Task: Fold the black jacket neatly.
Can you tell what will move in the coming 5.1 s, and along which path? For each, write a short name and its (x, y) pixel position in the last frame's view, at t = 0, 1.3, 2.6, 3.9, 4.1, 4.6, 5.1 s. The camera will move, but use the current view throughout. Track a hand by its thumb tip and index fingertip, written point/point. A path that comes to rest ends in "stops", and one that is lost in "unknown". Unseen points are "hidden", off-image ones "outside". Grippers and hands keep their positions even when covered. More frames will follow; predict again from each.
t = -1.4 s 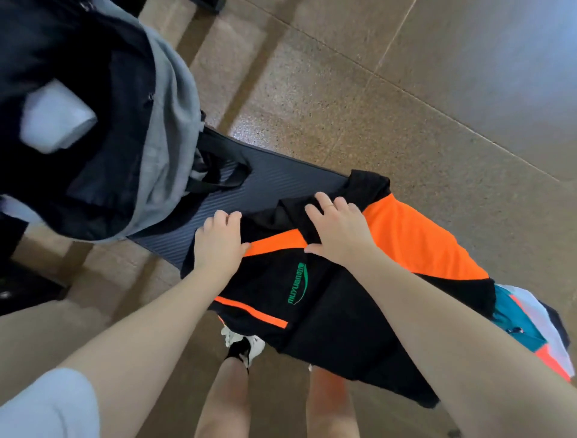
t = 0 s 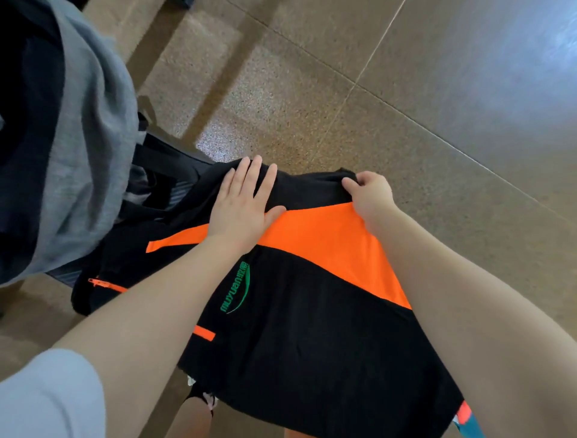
black jacket with orange trim: (302, 294) (301, 327) (299, 316) (313, 313) (318, 314) (319, 320) (310, 313)
left hand: (281, 204)/(269, 163) (248, 177)/(256, 171) (337, 248)/(345, 218) (359, 306)/(374, 305) (378, 326)/(369, 321) (376, 282)/(393, 265) (276, 295)/(287, 252)
right hand: (345, 179)/(345, 188) (286, 224)/(321, 200) (387, 257)/(377, 237) (498, 389)/(484, 375) (479, 380)/(476, 365) (496, 347)/(499, 339) (373, 334)/(384, 296)

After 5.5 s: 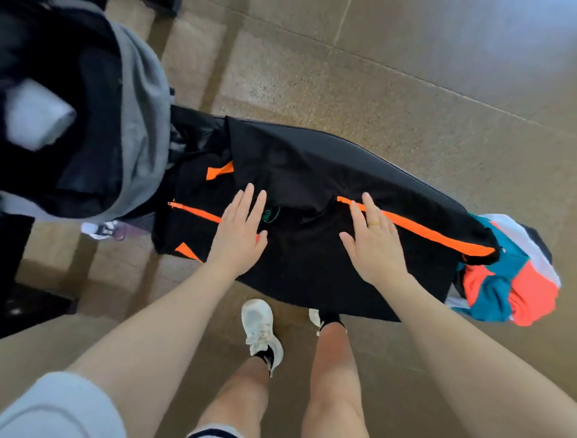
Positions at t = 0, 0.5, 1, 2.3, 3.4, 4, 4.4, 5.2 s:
black jacket with orange trim: (307, 226) (301, 227) (283, 239) (285, 265) (292, 237) (282, 231) (290, 217) (308, 211)
left hand: (263, 229)/(260, 191) (197, 264)/(175, 242) (212, 289)/(207, 272) (203, 296)/(206, 293) (223, 230)/(221, 233) (226, 220)/(250, 192) (238, 192)/(246, 188) (273, 275)/(276, 235)
right hand: (342, 233)/(354, 204) (259, 281)/(252, 253) (251, 276)/(248, 250) (249, 314)/(243, 304) (299, 256)/(301, 257) (288, 180)/(290, 162) (304, 140)/(308, 141) (298, 277)/(309, 272)

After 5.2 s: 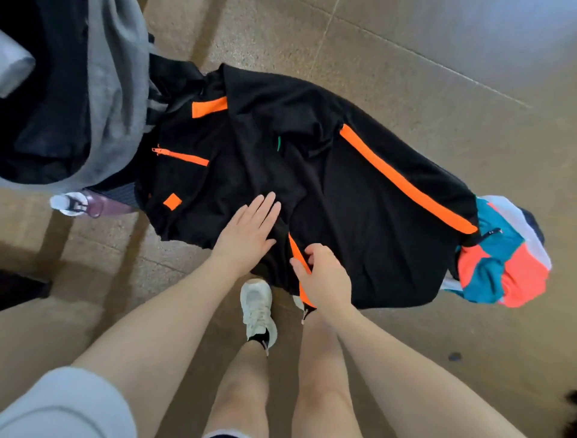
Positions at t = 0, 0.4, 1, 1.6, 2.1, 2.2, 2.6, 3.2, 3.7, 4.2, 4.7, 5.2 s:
black jacket with orange trim: (307, 185) (303, 194) (312, 191) (316, 191) (313, 195) (316, 195) (330, 204) (322, 197) (321, 194) (345, 211) (314, 193) (321, 197)
left hand: (267, 253)/(272, 210) (270, 231)/(252, 191) (318, 260)/(310, 217) (335, 269)/(338, 223) (337, 261)/(335, 257) (328, 272)/(331, 272) (339, 280)/(354, 269) (362, 279)/(377, 252) (342, 296)/(355, 276) (332, 308)/(358, 311) (339, 296)/(344, 252) (384, 283)/(384, 249)
right hand: (294, 255)/(306, 250) (306, 238)/(308, 242) (336, 290)/(337, 287) (378, 281)/(392, 277) (389, 285)/(388, 277) (402, 291)/(393, 285) (424, 322)/(420, 319) (451, 275)/(459, 261) (417, 293)/(411, 293) (466, 328)/(463, 324) (376, 295)/(387, 264) (477, 254)/(462, 248)

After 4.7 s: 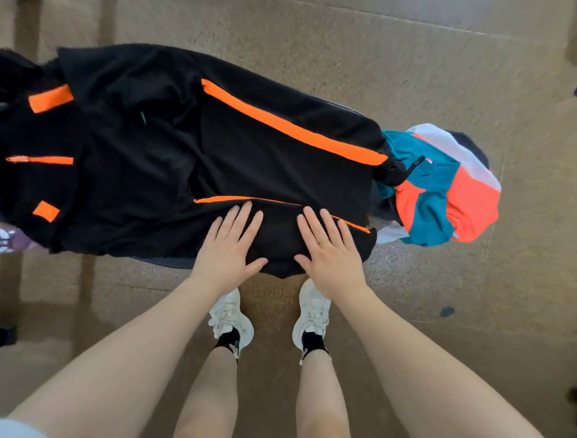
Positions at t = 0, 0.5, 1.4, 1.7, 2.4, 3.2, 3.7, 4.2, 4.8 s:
black jacket with orange trim: (198, 163) (179, 158) (221, 179) (245, 184) (259, 192) (277, 195) (167, 170) (145, 161) (151, 166)
left hand: (259, 267)/(255, 219) (287, 238)/(284, 202) (357, 247)/(328, 229) (322, 290)/(296, 289) (374, 271)/(353, 265) (412, 298)/(381, 317) (222, 243)/(202, 239) (2, 226)/(15, 208) outside
right hand: (298, 256)/(304, 220) (377, 180)/(367, 180) (356, 184)/(355, 178) (387, 161)/(387, 137) (386, 179)/(385, 174) (451, 129)/(440, 103) (258, 88)/(232, 89) (43, 24)/(49, 37) (42, 35)/(45, 38)

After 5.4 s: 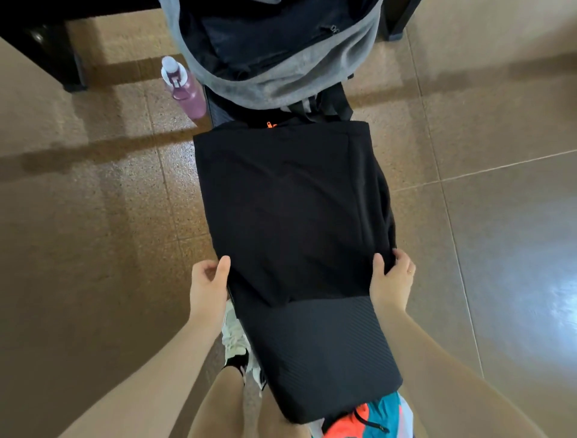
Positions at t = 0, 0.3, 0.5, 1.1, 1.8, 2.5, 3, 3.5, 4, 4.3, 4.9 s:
black jacket with orange trim: (298, 212) (294, 212) (300, 219) (304, 228) (312, 336) (323, 305) (303, 212) (298, 251) (294, 267) (297, 260) (300, 258)
left hand: (223, 256)/(221, 264) (255, 285)/(240, 278) (243, 298)/(227, 284) (237, 304)/(239, 309) (209, 389)/(210, 359) (206, 256)/(200, 246) (218, 154)/(219, 149) (205, 262)/(209, 258) (279, 248)/(280, 207) (282, 252)/(273, 203) (302, 279)/(305, 221)
right hand: (379, 255)/(393, 250) (373, 273)/(376, 278) (394, 275)/(392, 283) (383, 280)/(385, 290) (428, 375)/(426, 360) (483, 251)/(473, 249) (414, 165)/(418, 173) (382, 299)/(386, 299) (280, 244)/(290, 207) (331, 231)/(342, 204) (369, 226)/(385, 222)

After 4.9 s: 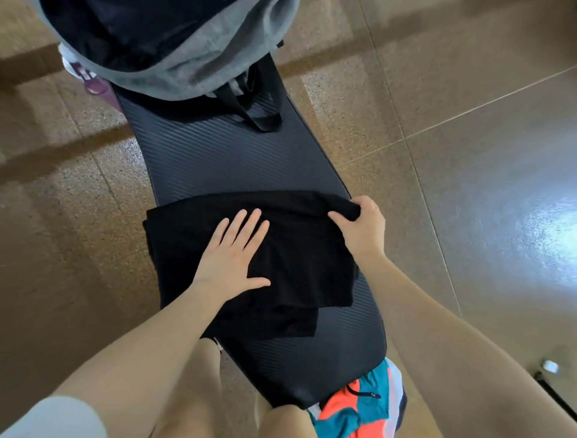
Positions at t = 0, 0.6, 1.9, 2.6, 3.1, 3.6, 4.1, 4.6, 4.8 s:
black jacket with orange trim: (261, 260) (300, 210) (294, 203) (292, 218) (244, 234) (243, 101) (273, 232) (269, 239) (266, 237)
left hand: (271, 278)/(262, 217) (312, 220)/(295, 166) (310, 141)/(291, 130) (219, 198)/(221, 187) (166, 217)/(163, 198) (122, 149)/(117, 132) (209, 311)/(208, 290) (213, 267)/(207, 251) (207, 269)/(200, 259)
right hand: (331, 210)/(347, 203) (374, 203)/(375, 170) (389, 168)/(377, 177) (306, 166)/(297, 123) (274, 190)/(267, 160) (356, 110)/(360, 87) (320, 285)/(318, 261) (309, 251)/(311, 226) (321, 261)/(323, 225)

